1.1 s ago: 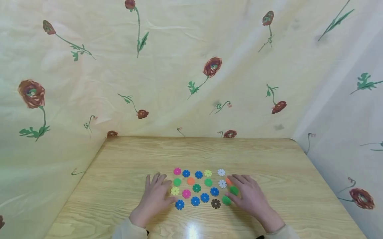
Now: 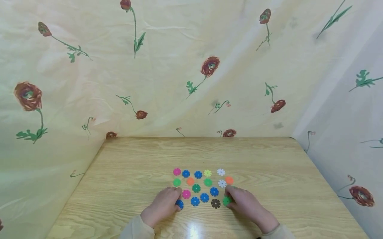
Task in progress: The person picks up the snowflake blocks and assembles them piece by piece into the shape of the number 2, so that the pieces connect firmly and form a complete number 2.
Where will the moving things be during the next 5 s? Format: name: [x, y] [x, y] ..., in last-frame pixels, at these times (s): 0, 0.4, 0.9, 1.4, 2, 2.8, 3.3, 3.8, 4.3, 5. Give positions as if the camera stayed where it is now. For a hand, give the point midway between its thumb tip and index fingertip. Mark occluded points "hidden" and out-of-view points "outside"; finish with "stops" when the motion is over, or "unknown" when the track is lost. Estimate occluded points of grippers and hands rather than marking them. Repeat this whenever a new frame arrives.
blue snowflake block: [180, 205] [183, 204] [191, 199] [196, 197] [196, 198] [193, 200] [182, 195] [179, 196] [180, 196] [187, 197]
light green snowflake block: [227, 200] [224, 198] [214, 198] [205, 196] [204, 198] [200, 199] [190, 193] [187, 193] [187, 194] [195, 197]
blue snowflake block: [195, 201] [195, 201] [195, 201] [195, 201] [195, 201] [195, 201] [195, 201] [196, 201] [199, 200] [203, 198]
left hand: [187, 206] [190, 205] [198, 199] [202, 199] [203, 200] [210, 202] [199, 193] [196, 193] [196, 194] [205, 198]
right hand: [233, 203] [229, 199] [220, 200] [211, 195] [209, 196] [207, 193] [205, 199] [200, 203] [204, 204] [209, 200]

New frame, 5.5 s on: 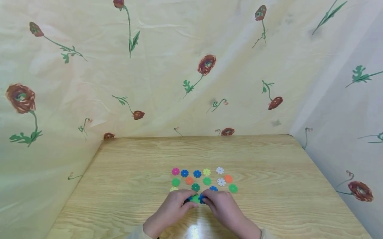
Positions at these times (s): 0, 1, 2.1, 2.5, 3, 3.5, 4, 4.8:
blue snowflake block: [188, 199] [181, 195] [180, 195] [181, 194] [182, 195] [182, 195] [183, 197] hidden
light green snowflake block: [195, 199] [188, 193] [187, 192] hidden hidden hidden hidden hidden
blue snowflake block: [202, 199] [195, 191] [194, 189] [195, 189] [196, 189] stops
left hand: [205, 202] [198, 193] [198, 191] [199, 191] [200, 189] stops

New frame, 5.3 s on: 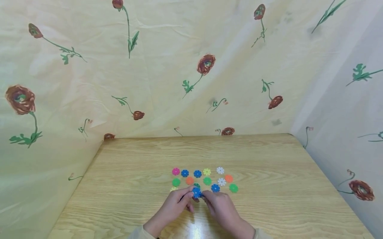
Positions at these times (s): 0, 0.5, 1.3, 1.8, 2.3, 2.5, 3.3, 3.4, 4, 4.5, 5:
blue snowflake block: hidden [181, 196] [184, 200] [185, 203] [184, 205] [183, 206] [180, 209] [181, 209] [185, 210] [186, 211] [186, 213]
blue snowflake block: [196, 193] [194, 190] [195, 194] [196, 193] [188, 194] [184, 194] [183, 191] [184, 191] [188, 192] [190, 193] [190, 196]
blue snowflake block: [202, 195] [201, 193] [201, 196] [203, 193] [197, 196] [194, 196] [193, 192] [194, 192] [197, 192] [198, 193] hidden
brown snowflake block: [215, 206] [215, 206] [215, 206] [215, 206] [215, 206] [215, 206] [213, 199] [212, 197] [207, 194] [206, 195] [204, 197]
left hand: [201, 189] [202, 191] [205, 198] [198, 184] [204, 196] [199, 195] [199, 191] [200, 191] [204, 192] [205, 193] [208, 196]
right hand: [208, 198] [205, 196] [207, 198] [207, 196] [208, 194] [218, 197] [216, 202] [215, 200] [211, 191] [211, 193] [209, 195]

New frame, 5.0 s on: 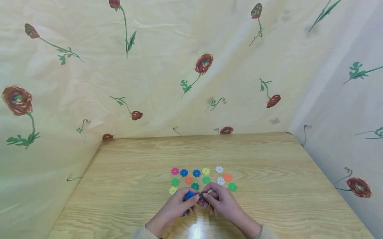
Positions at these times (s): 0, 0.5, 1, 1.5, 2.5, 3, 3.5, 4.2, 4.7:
blue snowflake block: [185, 212] [180, 211] [179, 212] [181, 214] [185, 216] [186, 217] [188, 219] [188, 228] [187, 226]
light green snowflake block: hidden hidden hidden [181, 208] hidden hidden hidden [186, 218] [184, 217]
blue snowflake block: [189, 196] [185, 193] [184, 194] [183, 194] hidden hidden hidden [187, 211] [183, 209]
brown snowflake block: [203, 197] [200, 193] [198, 192] [196, 191] [197, 188] [198, 188] [201, 190] [187, 194] [184, 192]
light green snowflake block: [232, 187] [232, 187] [231, 187] [223, 190] [208, 191] [207, 190] [205, 190] [197, 193] [196, 192]
left hand: [207, 195] [202, 193] [202, 193] [202, 192] [202, 185] [203, 187] [206, 187] [204, 194] [200, 191]
right hand: [208, 195] [225, 186] [238, 188] [229, 192] [215, 195] [214, 192] [213, 194] [212, 192] [226, 183]

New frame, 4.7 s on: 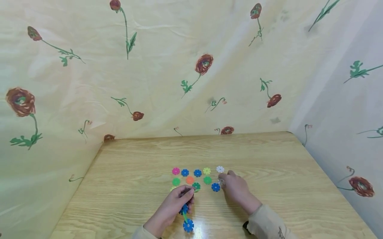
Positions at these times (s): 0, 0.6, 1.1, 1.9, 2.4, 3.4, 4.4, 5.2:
white snowflake block: [221, 181] [216, 188] [209, 192] [205, 190] [203, 189] [193, 186] [195, 185] [198, 188]
blue snowflake block: [216, 187] [216, 187] hidden hidden hidden [215, 188] [207, 187] [203, 190]
left hand: [201, 191] [202, 190] [205, 192] [204, 191] [205, 191] [198, 188] [199, 182] [203, 188]
right hand: [227, 183] [220, 189] [212, 189] [210, 187] [207, 187] [221, 189] [211, 189] [211, 192]

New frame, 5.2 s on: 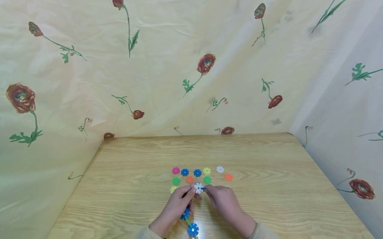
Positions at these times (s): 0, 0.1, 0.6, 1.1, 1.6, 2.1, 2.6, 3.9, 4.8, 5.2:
blue snowflake block: [186, 215] [185, 215] [184, 220] [182, 218] [182, 217] [183, 218] [184, 219] [182, 223] stops
white snowflake block: [199, 188] [199, 189] [193, 190] [187, 187] [186, 186] [188, 186] [189, 187] [187, 191] [183, 189] [181, 190]
blue snowflake block: [204, 189] [204, 190] [201, 191] hidden hidden hidden hidden [196, 191] hidden hidden
orange snowflake block: [229, 177] [229, 177] [229, 177] [227, 179] [228, 182] [221, 186] [208, 189] [202, 190] [196, 188] [196, 187]
light green snowflake block: [207, 180] [207, 180] [207, 180] [207, 180] [207, 180] [207, 180] [207, 180] [207, 180] [209, 182] [214, 190]
right hand: [211, 191] [211, 192] [210, 191] [230, 179] [236, 182] [225, 186] [212, 186] [209, 184] [214, 183] [218, 192]

